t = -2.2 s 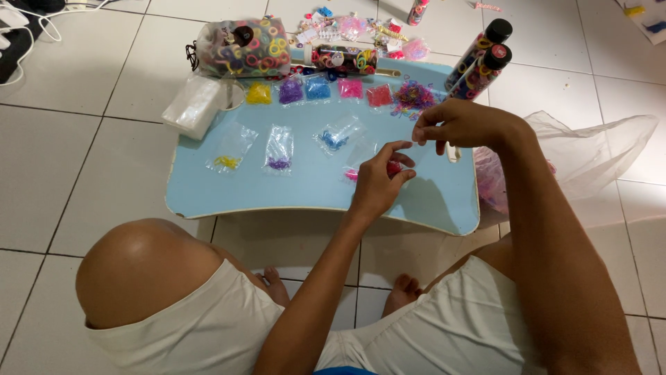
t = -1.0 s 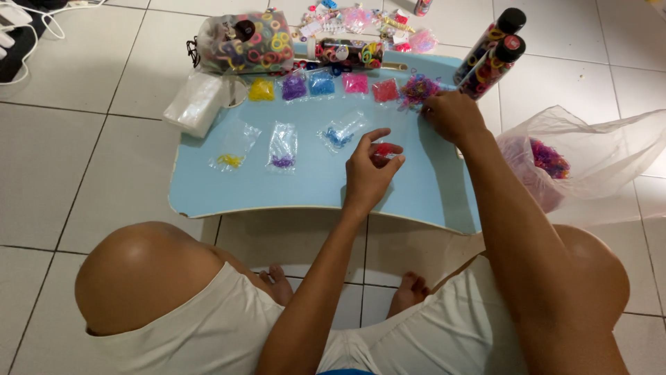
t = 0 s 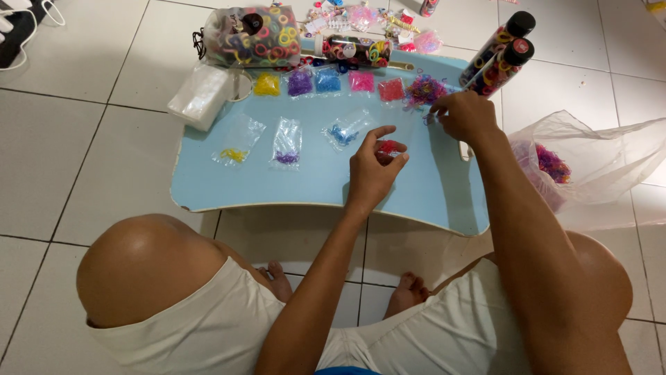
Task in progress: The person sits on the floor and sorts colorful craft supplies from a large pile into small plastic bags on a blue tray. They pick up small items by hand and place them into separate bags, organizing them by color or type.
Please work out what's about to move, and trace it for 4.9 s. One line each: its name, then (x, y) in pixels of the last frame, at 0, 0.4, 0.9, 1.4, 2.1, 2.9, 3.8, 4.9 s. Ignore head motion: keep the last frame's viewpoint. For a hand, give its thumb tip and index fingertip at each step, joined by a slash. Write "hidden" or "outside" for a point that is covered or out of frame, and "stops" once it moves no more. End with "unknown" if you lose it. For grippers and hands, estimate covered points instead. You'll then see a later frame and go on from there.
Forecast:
small clear bag of red rubber bands: (393, 144) (393, 145) (393, 145) (422, 164) (419, 174) stops
small clear bag of purple rubber bands: (287, 145) (287, 145) (287, 145) (287, 145) (283, 137) (321, 145) (370, 148) (347, 137)
left hand: (406, 159)/(392, 129) (407, 160)/(393, 130) (407, 159)/(392, 130) (415, 187)/(407, 164) (328, 138)/(311, 123) (321, 132)/(308, 113) (372, 144)/(359, 117) (350, 145)/(344, 136)
right hand: (442, 119)/(435, 114) (440, 120)/(439, 115) (443, 117)/(440, 116) (431, 124)/(434, 126) (434, 113)/(439, 121) (411, 114)/(411, 114) (398, 119)/(401, 121) (432, 118)/(428, 112)

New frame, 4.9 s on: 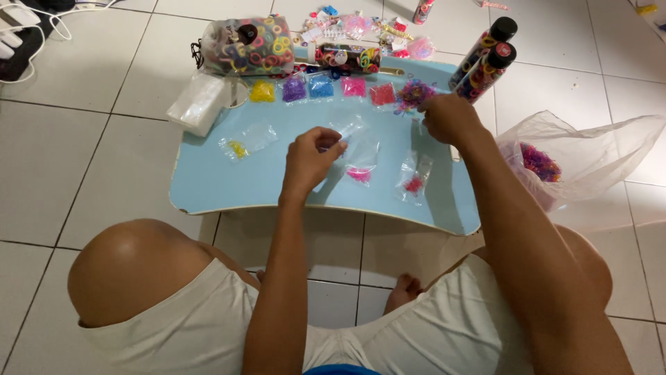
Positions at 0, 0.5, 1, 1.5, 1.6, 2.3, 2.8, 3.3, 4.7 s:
small clear bag of purple rubber bands: (341, 141) (334, 156) (331, 162) (325, 158) stops
left hand: (345, 148)/(339, 139) (332, 151)/(330, 150) (329, 159)/(323, 156) (415, 189)/(399, 162) (417, 188)/(400, 166) (415, 190)/(399, 170) (416, 186)/(402, 167) (414, 185)/(405, 173) (420, 189)/(408, 173)
right hand: (426, 121)/(422, 115) (418, 121)/(423, 121) (415, 126)/(422, 124) (431, 149)/(422, 144) (429, 151)/(421, 147) (439, 126)/(429, 126) (427, 116)/(428, 112) (428, 118)/(420, 118) (414, 120)/(420, 119)

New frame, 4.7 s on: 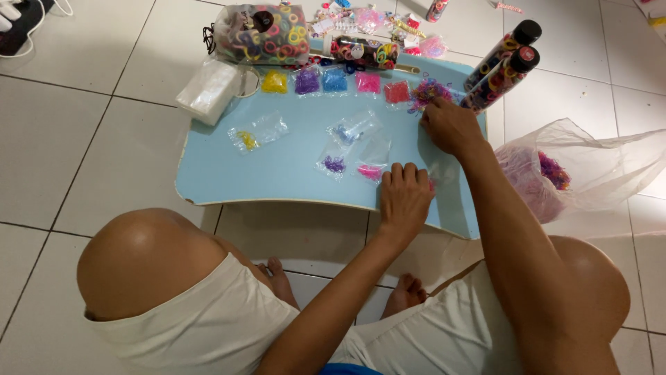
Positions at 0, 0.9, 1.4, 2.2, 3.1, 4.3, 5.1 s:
small clear bag of yellow rubber bands: (257, 134) (257, 134) (270, 127) (275, 126) (382, 147) (379, 141) (302, 129)
left hand: (430, 192)/(419, 175) (429, 171)/(411, 162) (272, 135)/(258, 128) (279, 139)/(266, 125) (384, 150)/(378, 130) (394, 154)/(385, 126) (307, 135)/(302, 135)
right hand: (426, 120)/(432, 119) (463, 120)/(463, 127) (449, 122)/(449, 128) (442, 129)/(445, 134) (409, 106)/(411, 109) (401, 119)/(397, 123) (428, 117)/(421, 114)

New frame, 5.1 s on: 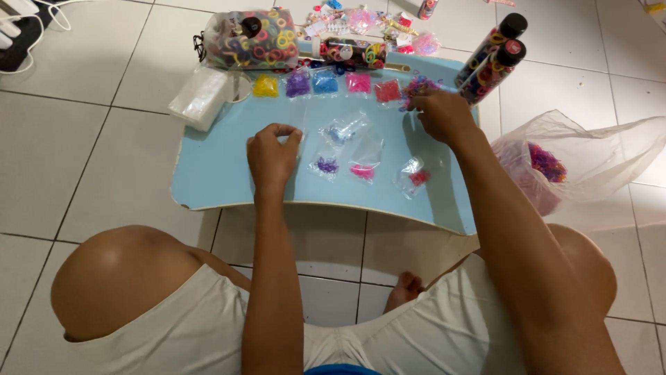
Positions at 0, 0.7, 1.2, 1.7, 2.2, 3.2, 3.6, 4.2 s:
small clear bag of yellow rubber bands: (293, 130) (284, 133) (274, 143) stops
left hand: (298, 136)/(294, 136) (295, 135)/(280, 114) (332, 152)/(325, 144) (327, 146)/(319, 137) (327, 147)/(320, 138) (330, 149)/(323, 138) stops
right hand: (421, 114)/(413, 110) (408, 104)/(415, 102) (391, 105)/(395, 105) (412, 113)/(407, 113) (416, 116)/(416, 111) (415, 110)/(415, 109) (420, 118)/(416, 114) (413, 115)/(417, 113)

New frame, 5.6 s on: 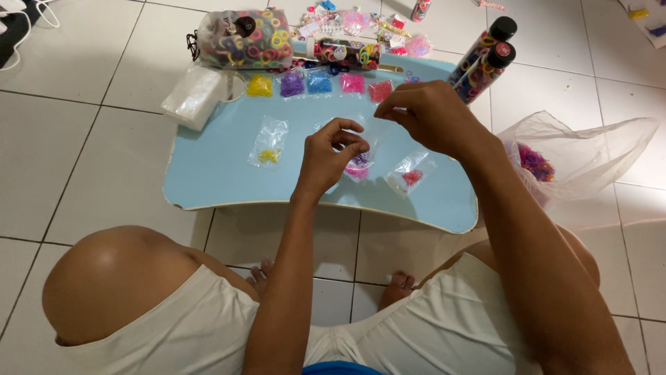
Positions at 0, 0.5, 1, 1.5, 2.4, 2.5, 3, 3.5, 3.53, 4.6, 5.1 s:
small clear bag of purple rubber bands: (360, 152) (362, 152) (362, 151) (292, 152) (297, 142) stops
small clear bag of yellow rubber bands: (271, 144) (271, 144) (271, 144) (272, 142) (273, 140) (266, 137) (355, 170) (374, 168) (373, 168) (246, 132) (237, 136)
left hand: (370, 148)/(362, 134) (372, 151)/(363, 136) (374, 144)/(363, 129) (292, 144)/(288, 124) (266, 148)/(253, 143) (261, 144)/(251, 140) (346, 171)/(325, 143) (368, 169)/(353, 144) (367, 169)/(353, 144) (241, 145)/(221, 123) (324, 138)/(325, 124)
right hand: (385, 114)/(379, 116) (385, 123)/(379, 115) (375, 128)/(373, 129) (415, 127)/(416, 126) (413, 116)/(421, 106) (416, 113)/(422, 103) (411, 123)/(400, 115) (397, 139)/(391, 132) (397, 137)/(391, 131) (418, 118)/(415, 107) (417, 119)/(417, 119)

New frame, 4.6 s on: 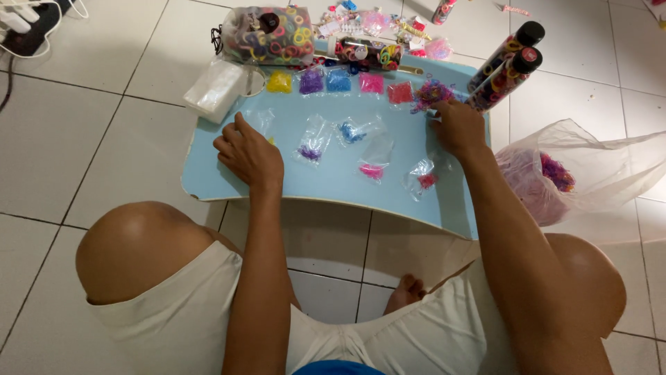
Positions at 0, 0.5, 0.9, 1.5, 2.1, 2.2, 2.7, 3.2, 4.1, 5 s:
small clear bag of purple rubber bands: (313, 143) (313, 143) (318, 143) (301, 134) stops
small clear bag of blue rubber bands: (357, 131) (357, 131) (357, 131) (357, 130) (352, 134) (362, 137) (385, 150) (389, 149) (393, 150) (387, 139)
left hand: (257, 141)/(240, 118) (341, 138)/(343, 124) (314, 140)/(302, 120) (353, 140)/(346, 130) (365, 136)/(352, 117) (380, 140)/(365, 119) (396, 155)/(388, 130) stops
right hand: (434, 123)/(432, 111) (434, 123)/(434, 123) (429, 120)/(437, 121) (419, 130)/(417, 126) (404, 120)/(406, 121) (404, 112)/(408, 112) (413, 115)/(411, 118) (412, 123)/(415, 124) (411, 113)/(411, 127) (441, 81)/(435, 69)

